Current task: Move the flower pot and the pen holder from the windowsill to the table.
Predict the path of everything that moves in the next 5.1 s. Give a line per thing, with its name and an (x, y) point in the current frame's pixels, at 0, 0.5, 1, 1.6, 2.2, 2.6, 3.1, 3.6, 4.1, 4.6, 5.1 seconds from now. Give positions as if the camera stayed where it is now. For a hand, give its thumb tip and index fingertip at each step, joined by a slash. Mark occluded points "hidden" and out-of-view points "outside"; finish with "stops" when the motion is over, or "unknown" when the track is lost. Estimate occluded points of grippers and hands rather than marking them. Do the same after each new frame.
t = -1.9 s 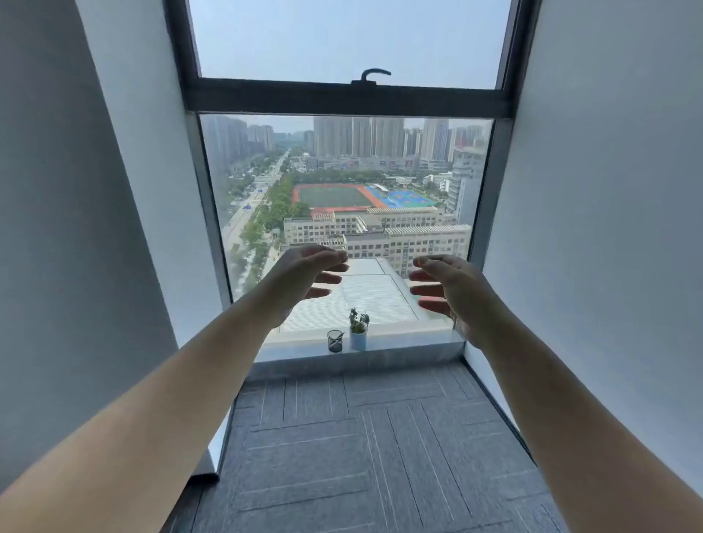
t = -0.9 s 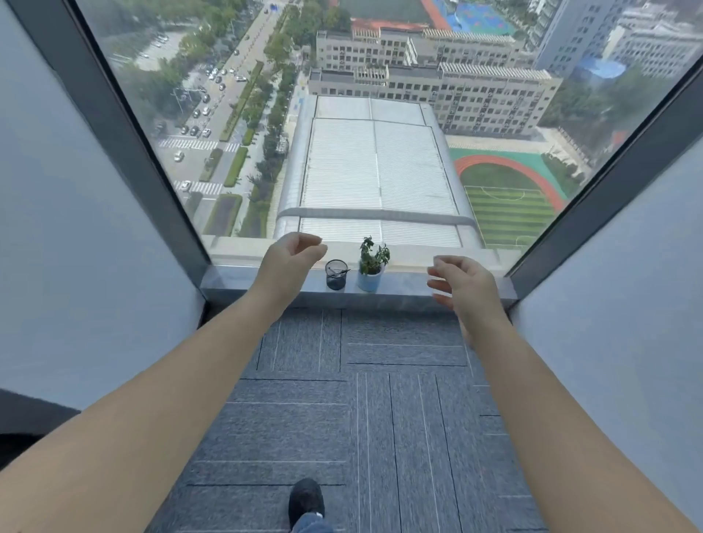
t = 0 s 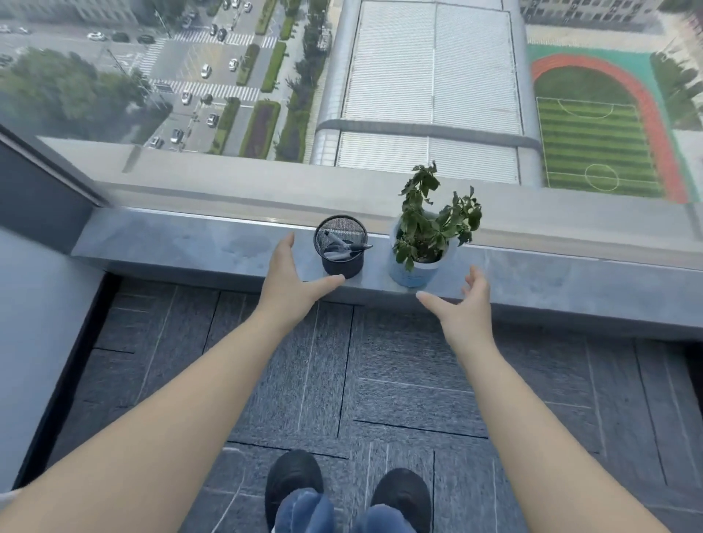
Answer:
black mesh pen holder: (342, 246) (342, 247) (345, 252) (326, 245) hidden hidden hidden hidden hidden hidden hidden
left hand: (341, 275)/(292, 229) (360, 271)/(314, 226) (362, 266)/(332, 235) (347, 261)/(311, 222) unknown
right hand: (417, 289)/(468, 261) (394, 268)/(446, 242) (390, 267)/(438, 240) (382, 265)/(435, 230) unknown

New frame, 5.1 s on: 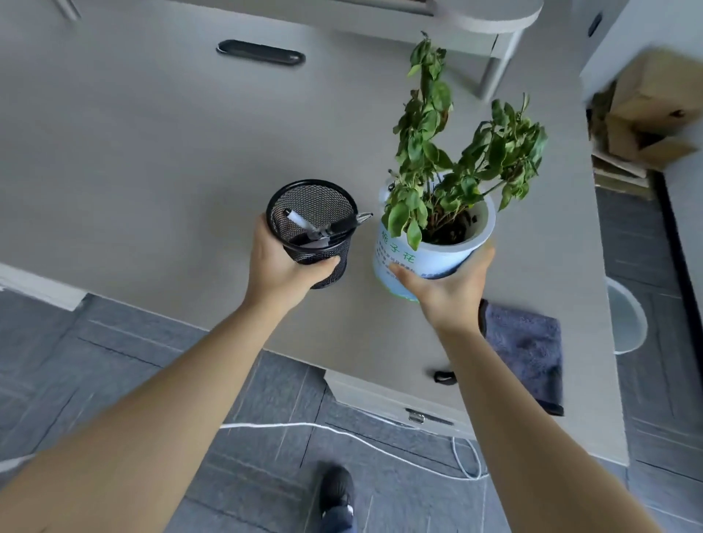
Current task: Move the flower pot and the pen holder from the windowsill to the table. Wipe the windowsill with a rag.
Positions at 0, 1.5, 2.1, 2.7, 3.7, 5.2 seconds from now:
blue and white flower pot with plant: (434, 234) (407, 236) (407, 236) hidden hidden hidden
dark gray rag: (521, 354) (514, 353) outside hidden hidden outside
left hand: (338, 258)/(300, 222) (499, 338)/(479, 337) outside unknown
right hand: (390, 270)/(454, 230) (539, 357)/(553, 352) outside unknown

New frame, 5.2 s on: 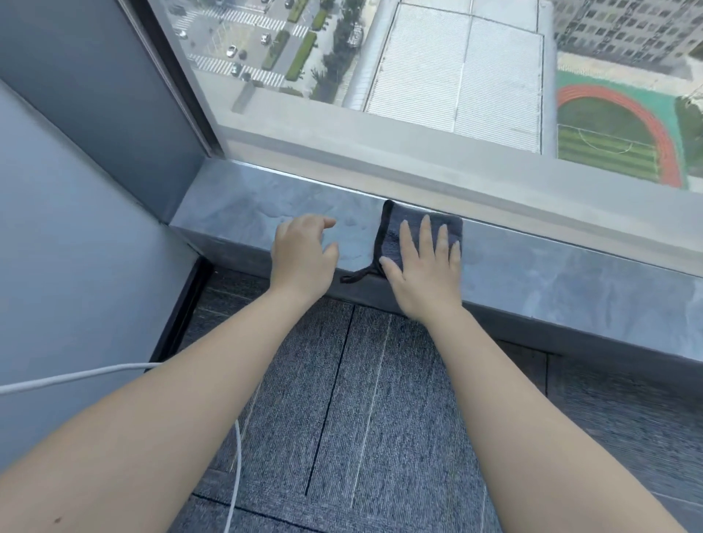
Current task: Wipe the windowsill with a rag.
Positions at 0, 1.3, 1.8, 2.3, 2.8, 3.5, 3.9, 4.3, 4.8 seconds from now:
dark gray rag: (418, 241) (312, 223) (268, 196) (219, 190) (275, 202) (353, 231) (442, 249) (469, 254) (470, 271)
left hand: (331, 238)/(331, 218) (219, 254)/(222, 220) (193, 252)/(192, 221) (159, 252)/(165, 220) (213, 235)/(222, 212) (283, 257)/(288, 224) (337, 260)/(342, 232) (369, 271)/(376, 239) (410, 277)/(410, 247)
right hand: (384, 254)/(406, 216) (278, 241)/(290, 204) (234, 214)/(243, 178) (187, 207)/(201, 170) (250, 216)/(253, 184) (326, 242)/(328, 205) (414, 256)/(425, 222) (440, 256)/(454, 224) (435, 279)/(438, 245)

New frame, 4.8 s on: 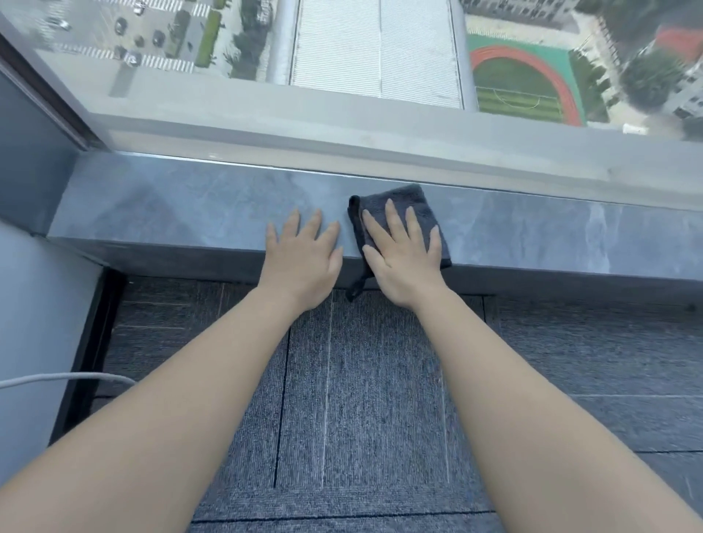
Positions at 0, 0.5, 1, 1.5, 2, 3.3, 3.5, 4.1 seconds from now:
dark gray rag: (398, 229) (533, 234) (530, 233) (515, 232) (644, 247) (639, 231) (663, 243) outside
left hand: (339, 245)/(336, 215) (449, 256)/(445, 225) (451, 256)/(438, 230) (458, 260)/(437, 232) (571, 263)/(554, 237) (594, 253)/(566, 233) (640, 254)/(604, 226) outside/(690, 242)
right hand: (365, 243)/(364, 208) (503, 233)/(506, 205) (505, 245)/(498, 211) (490, 245)/(477, 211) (617, 250)/(612, 221) (615, 237)/(603, 206) (642, 260)/(622, 229) outside

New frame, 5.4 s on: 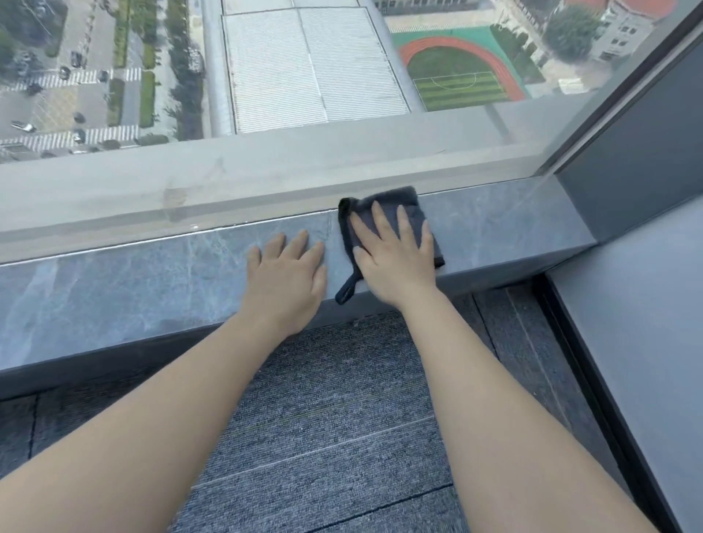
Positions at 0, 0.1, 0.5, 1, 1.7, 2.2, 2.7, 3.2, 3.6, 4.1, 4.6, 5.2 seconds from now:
dark gray rag: (389, 233) (395, 233) (497, 220) (553, 210) (487, 228) (472, 254) (404, 242) hidden hidden hidden hidden hidden
left hand: (323, 261)/(321, 237) (331, 257)/(325, 238) (418, 250)/(415, 227) (463, 240)/(456, 215) (437, 225)/(434, 219) (460, 263)/(454, 265) (357, 247)/(361, 238) unknown
right hand: (356, 241)/(353, 206) (366, 246)/(358, 211) (469, 219)/(474, 190) (523, 201)/(533, 179) (460, 227)/(461, 198) (494, 252)/(510, 243) (443, 264)/(432, 236) unknown

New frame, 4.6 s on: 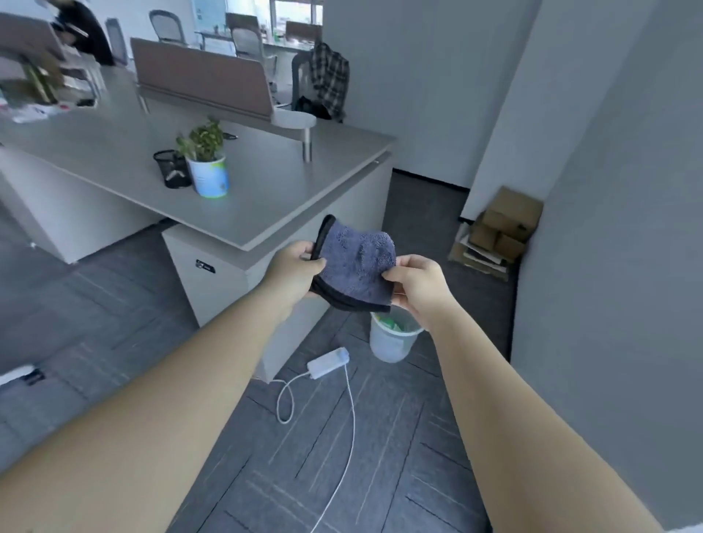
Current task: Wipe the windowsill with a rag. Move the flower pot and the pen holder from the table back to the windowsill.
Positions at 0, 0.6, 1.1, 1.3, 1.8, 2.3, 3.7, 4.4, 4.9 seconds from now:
black mesh pen holder: (172, 169) (172, 169) (172, 169) (172, 169) (172, 169) (172, 169) (216, 165) (343, 335) outside
blue and white flower pot with plant: (209, 174) (209, 174) (209, 174) (209, 174) (209, 174) (209, 172) (249, 174) (378, 501) hidden
dark gray rag: (355, 265) (214, 212) (233, 223) (231, 221) (231, 221) (231, 221) (231, 221) hidden hidden
left hand: (322, 258)/(330, 253) (198, 211)/(203, 208) (217, 221)/(222, 219) (215, 217)/(217, 213) (168, 175)/(159, 172) (174, 174)/(157, 161) (211, 170)/(224, 163) (304, 361)/(376, 320) outside
right hand: (384, 278)/(387, 271) (237, 225)/(233, 217) (247, 232)/(251, 230) (250, 225)/(258, 224) (196, 186)/(225, 179) (176, 169)/(229, 169) (216, 167)/(263, 170) (314, 437)/outside unknown

